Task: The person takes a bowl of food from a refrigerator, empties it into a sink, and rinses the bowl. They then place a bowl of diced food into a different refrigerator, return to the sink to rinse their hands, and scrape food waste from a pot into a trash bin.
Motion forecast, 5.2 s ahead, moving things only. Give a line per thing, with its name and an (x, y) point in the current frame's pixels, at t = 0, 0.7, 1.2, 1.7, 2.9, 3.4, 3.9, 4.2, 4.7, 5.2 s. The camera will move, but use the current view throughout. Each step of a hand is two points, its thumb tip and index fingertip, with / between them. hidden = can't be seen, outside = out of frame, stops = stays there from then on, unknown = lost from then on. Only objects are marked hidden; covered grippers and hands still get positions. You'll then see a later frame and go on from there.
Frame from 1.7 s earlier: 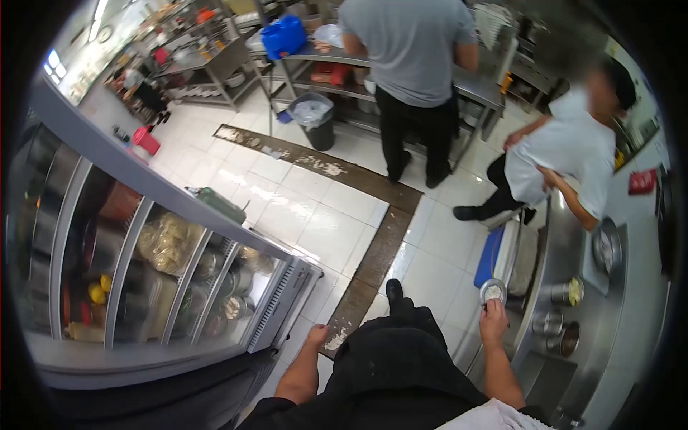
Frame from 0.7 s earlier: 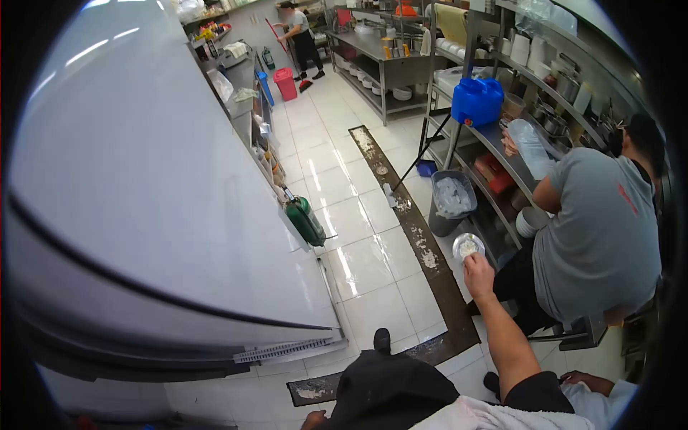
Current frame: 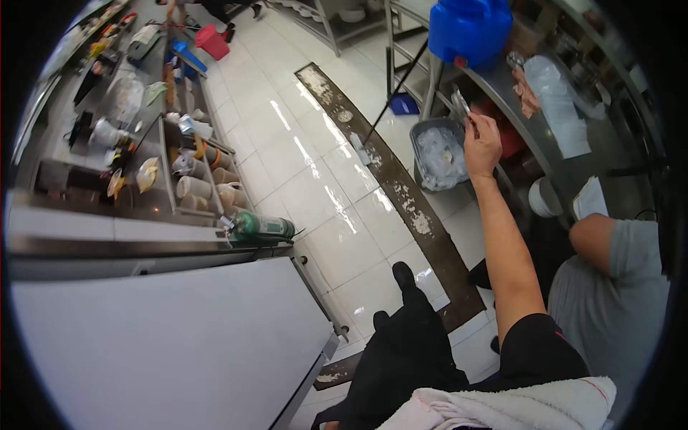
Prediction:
round metal sink strainer: (461, 104) (451, 132) (427, 157) (348, 359) outside outside outside outside outside outside
left hand: (344, 393)/(346, 394) (336, 385)/(336, 387) (348, 386)/(348, 388) (332, 395)/(332, 385) outside outside outside outside outside outside
right hand: (469, 121)/(472, 115) (452, 143)/(452, 144) (432, 162)/(432, 167) (343, 364)/(345, 361) outside outside outside outside outside outside

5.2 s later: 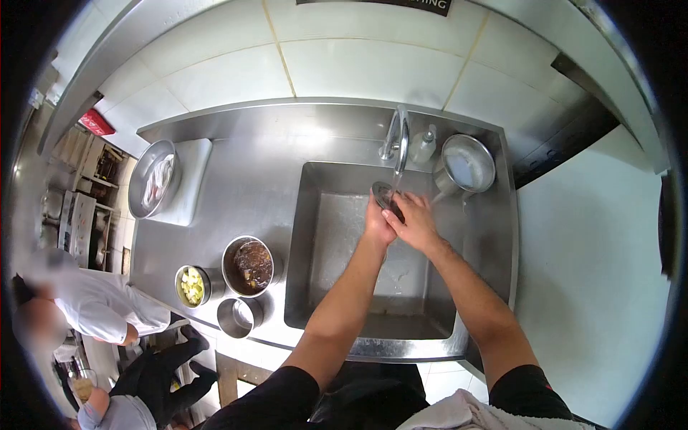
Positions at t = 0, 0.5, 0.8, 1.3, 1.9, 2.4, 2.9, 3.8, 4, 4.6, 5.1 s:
round metal sink strainer: (386, 198) (434, 139) (408, 96) (411, 93) (411, 93) (411, 93) (411, 93) hidden hidden hidden hidden
steel container of diced vegetables: (195, 286) (195, 286) (195, 286) (195, 286) (195, 286) (196, 284) (193, 333) outside outside outside outside
left hand: (373, 189)/(394, 189) (392, 247)/(391, 252) (373, 287)/(371, 288) (340, 313)/(340, 318) (226, 329)/(223, 328) (189, 292)/(195, 290) (174, 339)/(178, 308) outside outside outside outside
right hand: (388, 212)/(392, 196) (448, 147)/(438, 137) (418, 87)/(418, 83) (401, 169)/(406, 158) (407, 173)/(405, 174) (418, 362)/(417, 356) outside/(373, 423) outside unknown

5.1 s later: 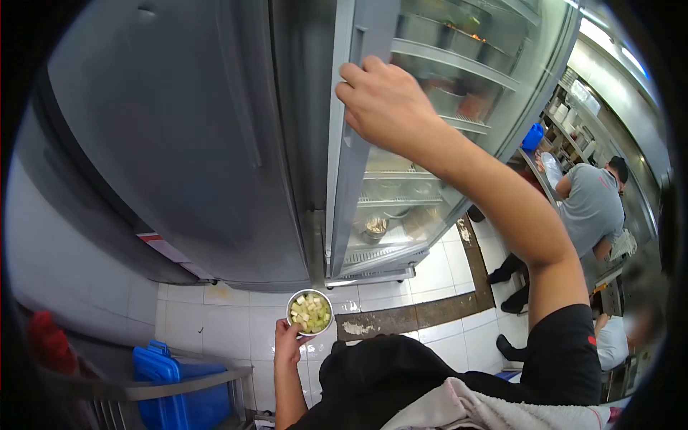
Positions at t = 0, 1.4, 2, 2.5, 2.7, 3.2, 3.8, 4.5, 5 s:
steel container of diced vegetables: (310, 313) (440, 145) (455, 167) (451, 166) (435, 172) (385, 256) (387, 264) (389, 264) (413, 232)
glass refrigerator door: (441, 124) (585, 228) (583, 217) (580, 185) stops
pair of yellow lemons: (401, 98) (401, 98) (401, 98) (401, 98) (401, 98) (397, 98) (398, 96) (458, 59) (465, 21)
left hand: (300, 326)/(294, 322) (428, 146)/(429, 146) (436, 168)/(440, 172) (426, 159)/(427, 154) (409, 169)/(410, 163) (364, 259)/(364, 248) (368, 269)/(365, 256) (369, 271)/(365, 257) (388, 239)/(385, 223)
right hand: (356, 106)/(358, 101) (608, 324)/(633, 317) (611, 326)/(625, 322) (528, 177)/(532, 163) (460, 119)/(455, 115) (394, 107)/(390, 83) (400, 103)/(395, 83) (461, 80)/(465, 46) (462, 29)/(465, 12)

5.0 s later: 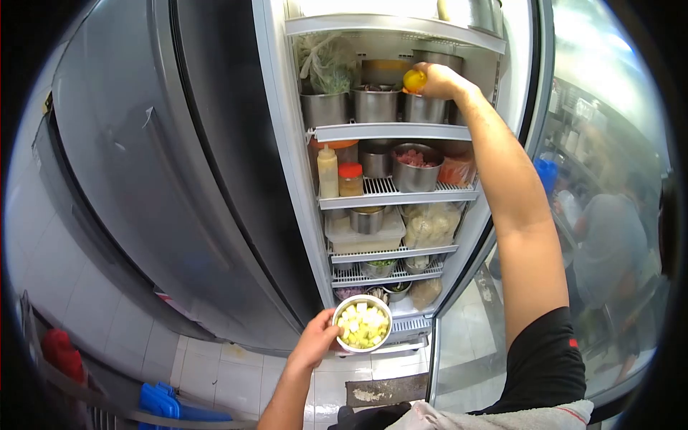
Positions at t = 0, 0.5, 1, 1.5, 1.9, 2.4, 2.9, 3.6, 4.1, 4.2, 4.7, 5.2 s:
steel container of diced vegetables: (362, 324) (379, 198) (382, 165) (375, 166) (370, 163) (370, 163) (371, 162) (373, 165) (370, 163) (369, 163) (374, 168) (374, 168)
glass refrigerator door: (591, 236) (591, 236) (591, 236) (591, 236) (591, 236) (591, 236) (591, 236) (591, 236) (591, 236) (591, 236) (591, 236) (531, 341)
small jar with red lid: (350, 180) (350, 180) (350, 176) (349, 172) (342, 172) (338, 171) (339, 172) (340, 173) (338, 172) (338, 172) (343, 180) (343, 180)
left hand: (341, 329)/(344, 313) (355, 196)/(363, 199) (366, 158)/(370, 165) (352, 184)/(343, 163) (350, 182)/(343, 169) (349, 181)/(342, 166) (348, 183)/(342, 166) (349, 184)/(342, 166) (350, 186)/(340, 165) (351, 187)/(339, 163) (363, 251)/(354, 221) (338, 401)/(337, 385)
right hand: (412, 92)/(416, 70) (402, 237)/(412, 194) (390, 183)/(410, 156) (376, 182)/(394, 156) (371, 179)/(388, 153) (374, 178)/(390, 158) (374, 180)/(387, 158) (374, 175)/(389, 162) (376, 179)/(386, 160) (379, 180)/(387, 157) (406, 292)/(413, 283) outside/(561, 419)

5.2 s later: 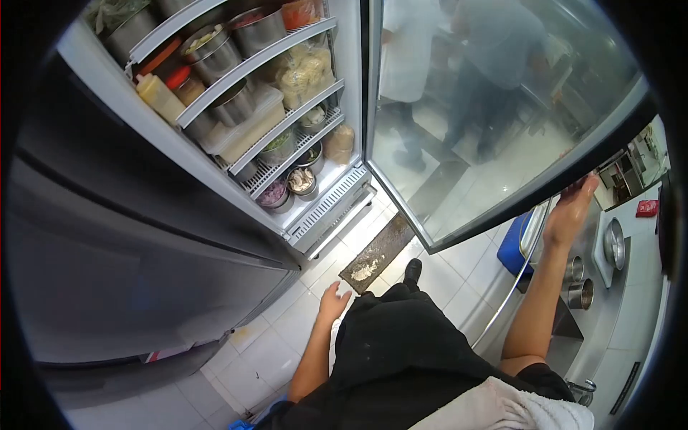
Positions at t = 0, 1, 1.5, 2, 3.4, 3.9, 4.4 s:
glass refrigerator door: (489, 102) (293, 84) (291, 84) (316, 68) hidden hidden hidden
left hand: (351, 294)/(337, 281) (290, 229)/(272, 227) (247, 189)/(242, 214) (306, 212)/(304, 232) unknown
right hand: (596, 179)/(581, 159) (450, 273)/(457, 258) (469, 311)/(476, 304) (491, 290)/(494, 287) unknown

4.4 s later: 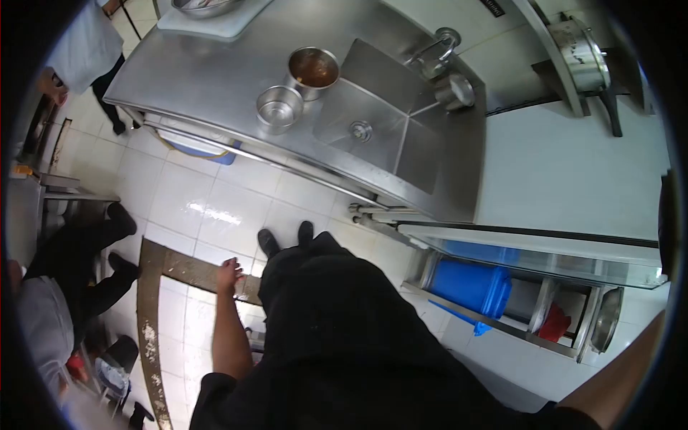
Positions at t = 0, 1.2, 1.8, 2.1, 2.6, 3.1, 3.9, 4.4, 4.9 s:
left hand: (236, 262)/(238, 263) (251, 149)/(236, 133) (266, 261)/(248, 264) (276, 260)/(261, 262) (281, 266)/(265, 269) (282, 264)/(267, 267) (286, 263)/(270, 267) (299, 269)/(286, 274) (298, 258)/(285, 261)
right hand: outside (419, 71)/(430, 63) (405, 81)/(399, 83) (407, 71)/(394, 68) (401, 76)/(390, 74) (396, 73)/(384, 71) (388, 82)/(379, 82) (311, 125)/(306, 131) (345, 133)/(345, 130)

